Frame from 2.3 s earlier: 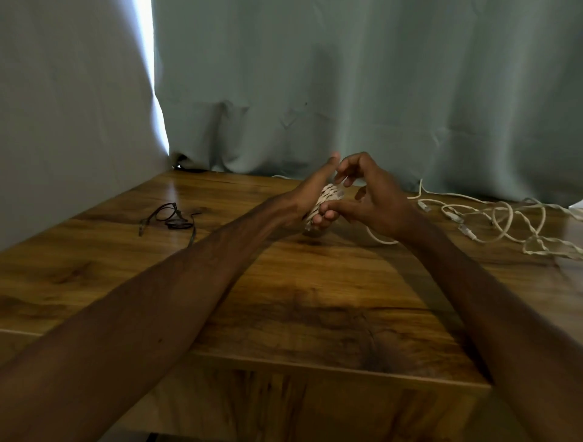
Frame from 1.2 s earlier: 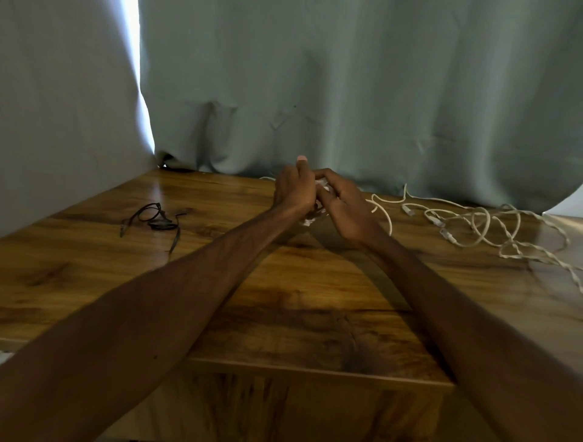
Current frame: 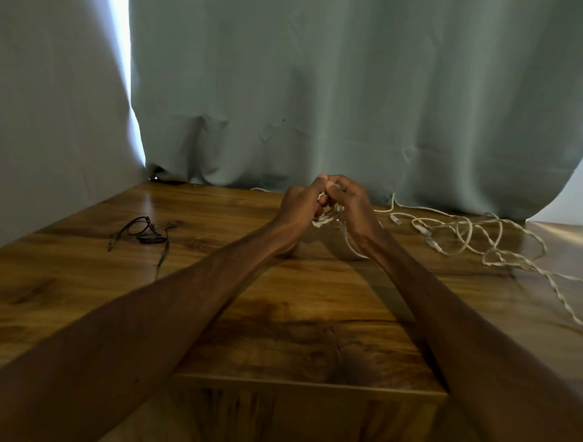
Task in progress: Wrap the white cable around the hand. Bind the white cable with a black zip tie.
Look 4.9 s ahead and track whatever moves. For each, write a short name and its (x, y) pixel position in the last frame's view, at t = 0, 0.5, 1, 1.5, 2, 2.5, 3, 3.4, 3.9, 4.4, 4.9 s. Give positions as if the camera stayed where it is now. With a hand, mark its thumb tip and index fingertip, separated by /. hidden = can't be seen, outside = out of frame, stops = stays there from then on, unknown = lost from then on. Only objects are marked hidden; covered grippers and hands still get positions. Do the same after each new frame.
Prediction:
coiled white cable: (327, 208) (282, 193) (296, 201) (281, 185) (175, 170) (193, 187) (178, 172) (155, 158) (274, 188) (273, 194) (284, 194)
black zip tie: (159, 241) (159, 241) (159, 241) (159, 241) (159, 241) (207, 234) (204, 237) (218, 242) (267, 225) (279, 224) (286, 224)
left hand: (322, 176)/(327, 204) (279, 167)/(287, 187) (293, 175)/(295, 205) (276, 157)/(284, 186) (162, 146)/(170, 170) (175, 164)/(194, 175) (158, 152)/(173, 165) (140, 137)/(146, 154) (264, 169)/(277, 179) (252, 173)/(261, 190) (266, 176)/(275, 190)
right hand: (329, 186)/(318, 188) (312, 230)/(308, 219) (348, 232)/(348, 221) (254, 243)/(253, 243) (188, 255)/(175, 254) (227, 239)/(221, 244) (211, 227)/(211, 211) (221, 239)/(214, 239) (273, 210)/(275, 204) (276, 212)/(275, 207) (277, 201)/(292, 198)

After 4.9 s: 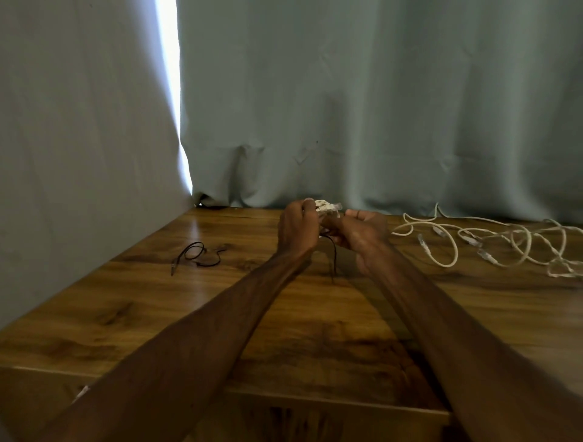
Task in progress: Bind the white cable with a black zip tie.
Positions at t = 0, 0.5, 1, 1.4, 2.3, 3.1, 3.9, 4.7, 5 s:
coiled white cable: (326, 213) (319, 209) (328, 210) (326, 207) (309, 214) (331, 242) (337, 251) (337, 238) (339, 238)
black zip tie: (332, 242) (318, 249) hidden hidden (312, 218) (344, 188) (337, 221) (339, 216) (340, 227)
left hand: (308, 197)/(317, 210) (298, 192)/(305, 203) (315, 195)/(321, 206) (308, 192)/(316, 204) (294, 189)/(299, 204) (334, 207)/(332, 230) (349, 221)/(360, 224) (337, 206)/(333, 229) (338, 204)/(331, 223)
right hand: (321, 220)/(336, 217) (313, 222)/(315, 228) (321, 218)/(319, 228) (316, 215)/(315, 223) (329, 227)/(319, 229) (341, 193)/(344, 192) (345, 213)/(329, 206) (343, 227)/(331, 221) (345, 231)/(331, 228)

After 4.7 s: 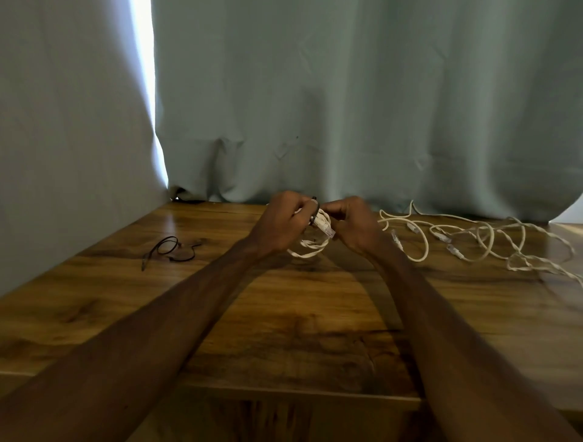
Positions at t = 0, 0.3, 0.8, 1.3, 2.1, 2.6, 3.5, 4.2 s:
coiled white cable: (312, 233) (314, 234) (317, 233) (313, 233) (292, 208) (286, 221) (308, 239) (323, 232)
black zip tie: (315, 211) (316, 223) (317, 236) (311, 215) (285, 203) (293, 200) (308, 195) (321, 205)
left hand: (313, 202)/(308, 225) (314, 200)/(306, 218) (313, 197)/(310, 213) (305, 197)/(302, 218) (271, 189)/(280, 210) (271, 192)/(275, 213) (302, 201)/(306, 223) (311, 196)/(313, 211)
right hand: (320, 223)/(307, 217) (321, 227)/(306, 224) (326, 230)/(308, 225) (323, 226)/(315, 229) (289, 216)/(284, 228) (288, 209)/(286, 228) (311, 199)/(311, 190) (318, 203)/(317, 209)

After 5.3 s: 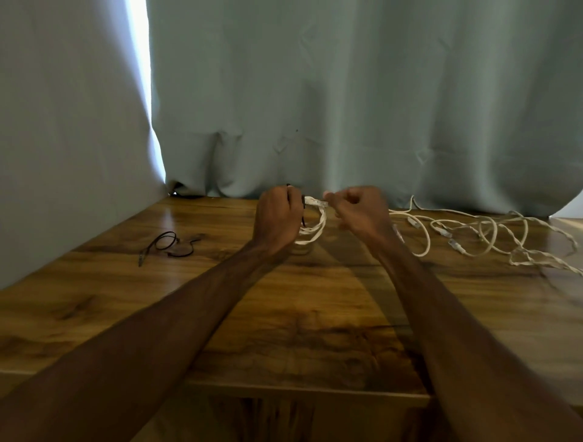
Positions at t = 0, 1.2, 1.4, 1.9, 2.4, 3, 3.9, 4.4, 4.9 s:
coiled white cable: (310, 221) (303, 227) (308, 229) (289, 231) (310, 232) (306, 224) (306, 227) stops
black zip tie: (302, 210) (296, 206) (304, 205) (308, 206) (312, 207) (310, 201) (312, 203) stops
left hand: (289, 188)/(295, 210) (288, 195)/(298, 214) (297, 192)/(311, 207) (281, 204)/(282, 219) (312, 191)/(317, 212) (309, 189)/(315, 202) (306, 191)/(304, 211) (309, 192)/(309, 211) (310, 193)/(312, 211)
right hand: (326, 189)/(332, 209) (299, 193)/(302, 198) (304, 190)/(307, 198) (280, 211)/(287, 216) (319, 186)/(320, 192) (321, 193)/(320, 187) (318, 196)/(319, 193) stops

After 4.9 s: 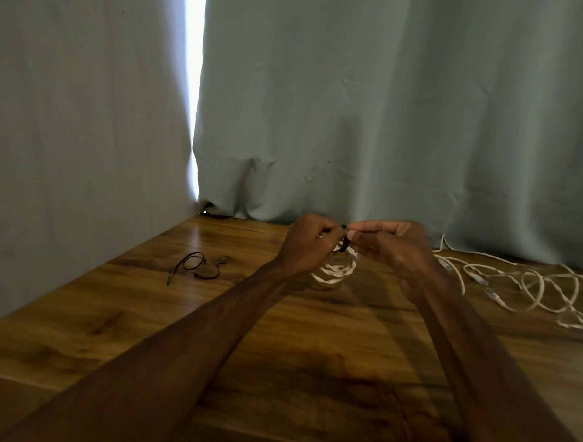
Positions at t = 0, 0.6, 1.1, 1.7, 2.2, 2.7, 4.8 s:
coiled white cable: (335, 264) (336, 265) (335, 266) (329, 267) (331, 265) (332, 269) (363, 286)
black zip tie: (344, 241) (345, 244) (345, 244) (341, 248) (348, 240) (347, 250) (368, 250)
left hand: (341, 228)/(342, 247) (342, 230)/(343, 249) (341, 229)/(342, 248) (338, 235)/(332, 254) (350, 242)/(346, 254) (346, 244)/(346, 260) (370, 264)/(363, 278)
right hand: (352, 237)/(352, 229) (353, 237)/(353, 232) (352, 238)/(351, 234) (350, 245)/(352, 238) (352, 245)/(349, 235) (356, 238)/(353, 238) (377, 228)/(370, 231)

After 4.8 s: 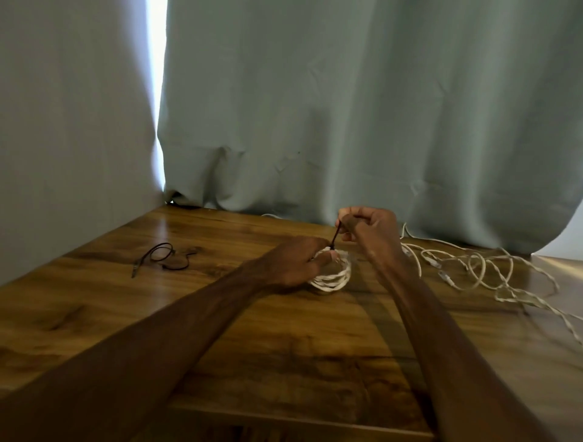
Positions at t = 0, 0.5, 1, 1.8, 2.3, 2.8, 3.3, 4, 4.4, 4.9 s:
coiled white cable: (331, 271) (314, 262) (317, 265) (314, 262) (316, 253) (316, 250) (312, 240) (316, 241) (322, 247) (326, 252)
black zip tie: (335, 237) (321, 231) (323, 234) (328, 226) (327, 225) (327, 222) (323, 217) (326, 221) (331, 223) (334, 226)
left hand: (337, 250)/(330, 263) (323, 245)/(320, 259) (326, 246)/(319, 260) (328, 232)/(323, 253) (331, 232)/(328, 240) (327, 231)/(325, 238) (321, 225)/(317, 230) (325, 228)/(315, 237) (332, 231)/(325, 240) (338, 234)/(337, 240)
right hand: (343, 216)/(337, 219) (335, 214)/(332, 209) (327, 228)/(324, 216) (327, 228)/(323, 224) (331, 221)/(326, 217) (333, 218)/(328, 214) (334, 212)/(327, 208) (341, 223)/(336, 210) (339, 221)/(339, 209) (342, 225)/(339, 215)

